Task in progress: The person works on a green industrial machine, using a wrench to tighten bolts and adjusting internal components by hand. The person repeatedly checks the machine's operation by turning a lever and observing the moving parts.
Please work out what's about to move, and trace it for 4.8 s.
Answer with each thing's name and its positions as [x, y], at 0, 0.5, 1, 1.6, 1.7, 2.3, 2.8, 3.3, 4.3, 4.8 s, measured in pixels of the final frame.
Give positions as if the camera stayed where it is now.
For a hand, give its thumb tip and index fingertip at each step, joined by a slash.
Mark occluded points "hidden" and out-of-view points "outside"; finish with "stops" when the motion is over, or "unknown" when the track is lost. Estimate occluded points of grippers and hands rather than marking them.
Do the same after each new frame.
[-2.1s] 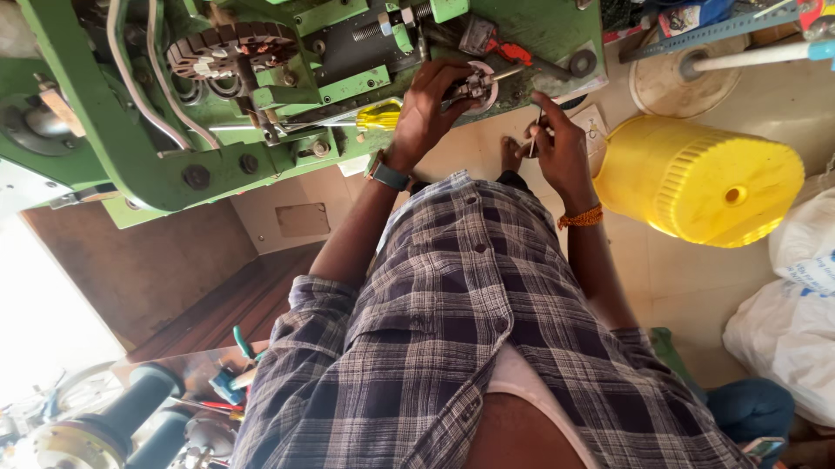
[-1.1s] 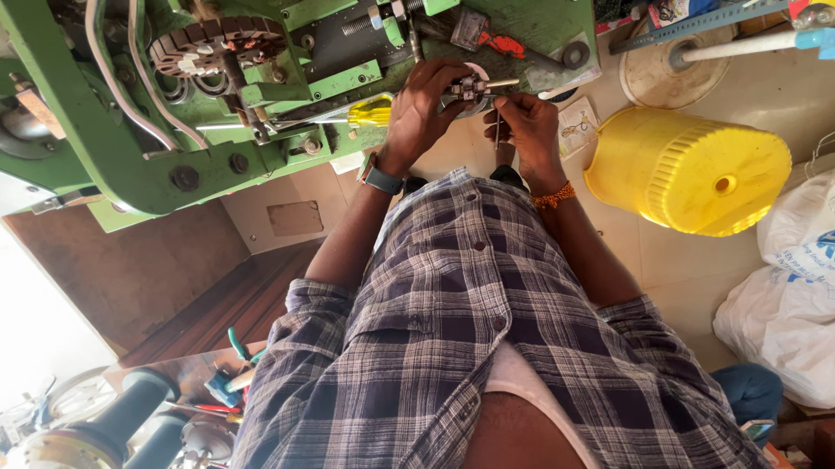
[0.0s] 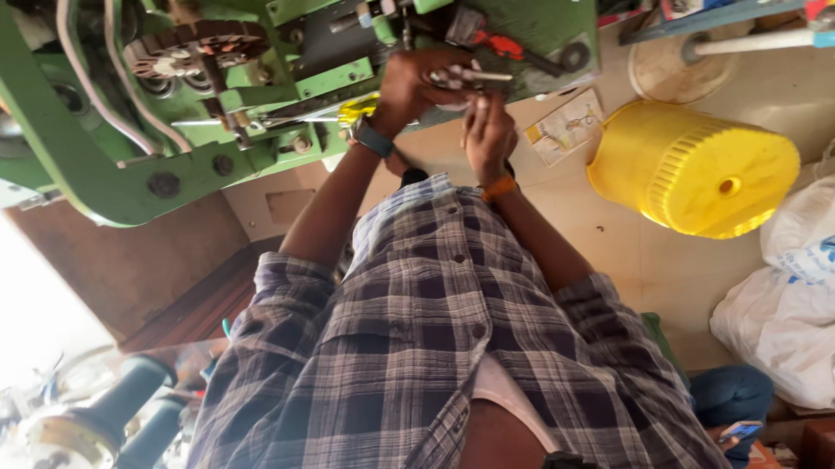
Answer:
round metal hub with protruding rods: [453, 78] [449, 97] [439, 83] [442, 85] [442, 85] [441, 93] [445, 86] [440, 86] [420, 47] [408, 44]
thin hex key wrench: [470, 120] [516, 89] [536, 55] [473, 38] [476, 35] [464, 40] [458, 39] hidden hidden [455, 8]
left hand: [472, 94]/[468, 59] [464, 100]/[449, 68] [448, 103]/[446, 62] [442, 114]/[454, 52] [440, 115]/[454, 54] [440, 110]/[451, 51] [438, 108]/[447, 53] [441, 97]/[431, 54] [420, 69]/[383, 33] [411, 67]/[378, 38]
right hand: [480, 100]/[469, 103] [535, 81]/[532, 77] [562, 59]/[607, 8] [468, 60]/[473, 13] [470, 58]/[475, 14] [465, 59]/[463, 18] [466, 52]/[459, 18] [462, 33]/[449, 22] [410, 49]/[398, 35] outside

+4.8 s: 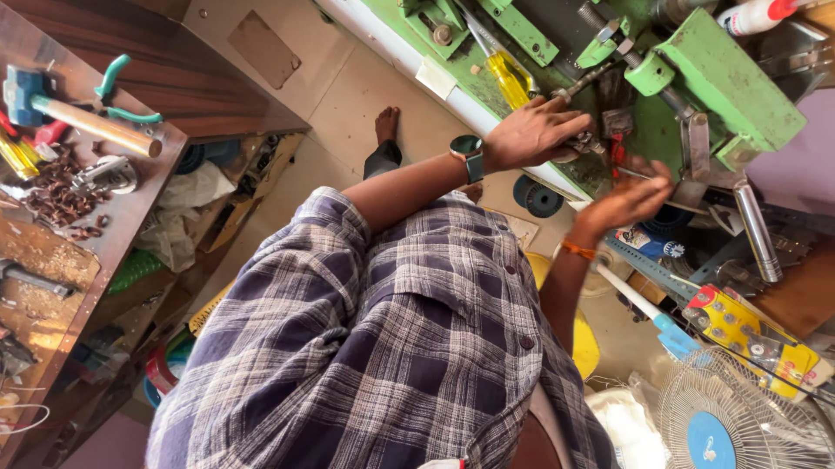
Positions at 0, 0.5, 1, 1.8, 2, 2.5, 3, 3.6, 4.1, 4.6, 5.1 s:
round metal hub with protruding rods: [581, 141] [575, 152] [590, 165] [592, 169] [594, 167] [588, 189] stops
left hand: [576, 158]/[589, 121] [482, 152]/[489, 115] [446, 144]/[439, 104] [453, 153]/[451, 110] [453, 153]/[451, 110] [455, 156]/[455, 112] [500, 193]/[507, 187] [503, 178]/[509, 163] [546, 199]/[543, 190] [589, 113]/[612, 77] [578, 78]/[592, 57]
right hand: [658, 174]/[651, 158] [609, 153]/[603, 150] [616, 168]/[609, 158] [613, 174]/[608, 162] [616, 177]/[612, 164] [605, 228]/[590, 229] [586, 205]/[574, 213] [602, 217]/[594, 218] [596, 220]/[594, 216] [598, 231]/[596, 224] [626, 252]/[624, 245]

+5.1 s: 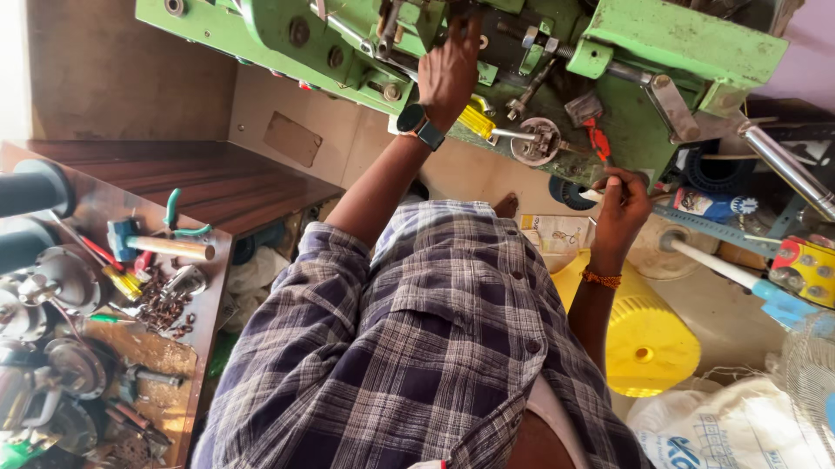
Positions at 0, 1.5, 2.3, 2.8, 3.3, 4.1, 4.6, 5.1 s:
round metal hub with protruding rods: [536, 141] [548, 141] [550, 138] [545, 132] [534, 129] [539, 131] [551, 122] [551, 122]
thin hex key wrench: hidden [553, 180] [568, 177] [588, 221] [581, 214] [569, 202] [594, 179] [554, 155]
left hand: [468, 48]/[467, 23] [542, 140]/[585, 129] [544, 154]/[574, 127] [532, 152]/[560, 114] [535, 145]/[546, 98] [544, 147]/[548, 122] [540, 171]/[555, 138] [535, 180]/[538, 168]
right hand: [613, 179]/[607, 173] [547, 163]/[557, 165] [559, 158]/[562, 157] [606, 208]/[592, 210] [563, 149]/[581, 121] [606, 204]/[610, 183] [653, 169]/[665, 126] [539, 163]/[541, 139]

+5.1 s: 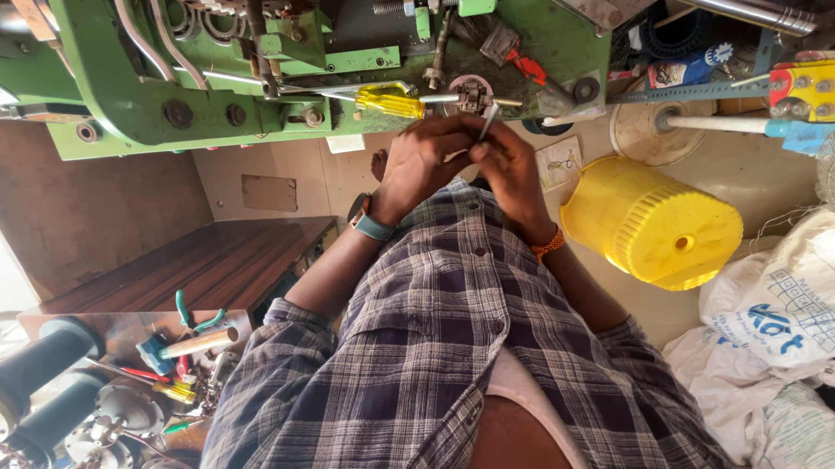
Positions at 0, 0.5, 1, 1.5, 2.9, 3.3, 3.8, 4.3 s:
thin hex key wrench: [488, 122] [547, 142] [528, 193] [514, 134] [492, 126] [526, 124] [501, 113] [498, 113]
left hand: [482, 154]/[480, 141] [470, 117]/[468, 64] [469, 116]/[462, 86] [470, 125]/[466, 91] [466, 125]/[465, 95] [465, 125]/[464, 93] [465, 127]/[468, 94] [461, 132]/[465, 97]
right hand: [472, 141]/[467, 113] [556, 143]/[559, 125] [539, 200]/[533, 194] [520, 141]/[526, 132] [511, 130]/[509, 132] [544, 133]/[538, 133] [518, 124]/[522, 110] [517, 123]/[510, 108]

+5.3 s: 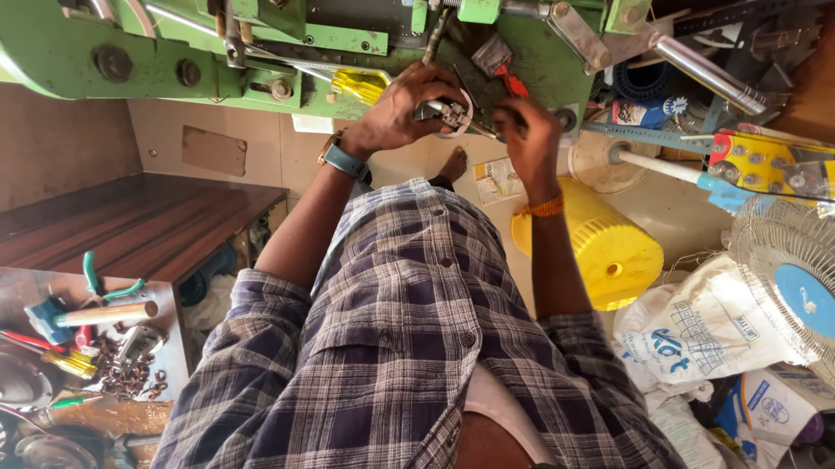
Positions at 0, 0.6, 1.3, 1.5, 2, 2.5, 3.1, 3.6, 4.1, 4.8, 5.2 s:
thin hex key wrench: [488, 115] [501, 115] [483, 129] [482, 126] [476, 123] [486, 119] [479, 118] [493, 120] [468, 134] stops
right hand: [502, 112]/[504, 105] [528, 127]/[527, 113] [505, 142]/[504, 130] [504, 145]/[504, 133] [501, 134]/[500, 119] [508, 114]/[511, 138] [496, 128]/[495, 116] [511, 128]/[508, 121] [486, 147]/[487, 135] [489, 149]/[489, 138] [490, 150]/[488, 145]

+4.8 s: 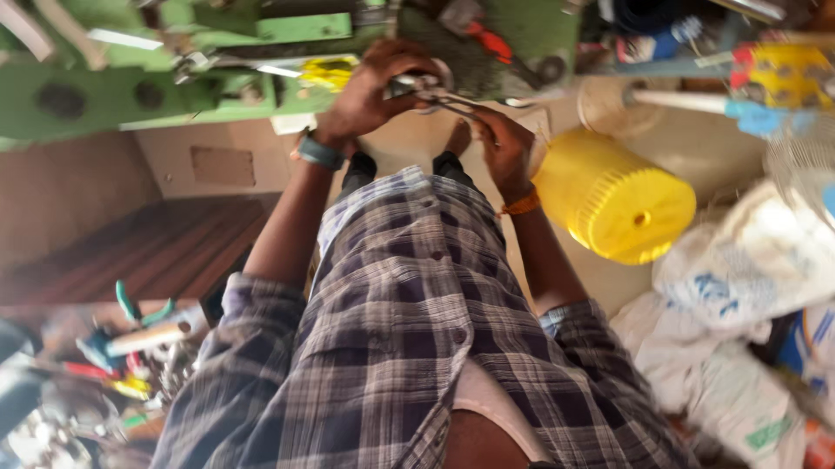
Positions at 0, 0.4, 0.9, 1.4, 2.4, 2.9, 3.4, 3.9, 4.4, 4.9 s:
round metal hub with protruding rods: [424, 87] [430, 88] [439, 89] [442, 93] hidden hidden hidden hidden hidden hidden
thin hex key wrench: [457, 108] [457, 111] [466, 109] [485, 45] hidden hidden hidden hidden hidden hidden
left hand: [422, 107]/[428, 71] [429, 108]/[438, 70] [443, 112]/[451, 73] [444, 104]/[445, 70] [142, 208]/[94, 208] [133, 154]/[149, 149] [110, 92]/[132, 75] outside [77, 29]/outside [127, 13]/outside
right hand: [478, 120]/[475, 109] [478, 122]/[475, 117] [491, 121]/[484, 132] [509, 58]/[506, 49] unknown

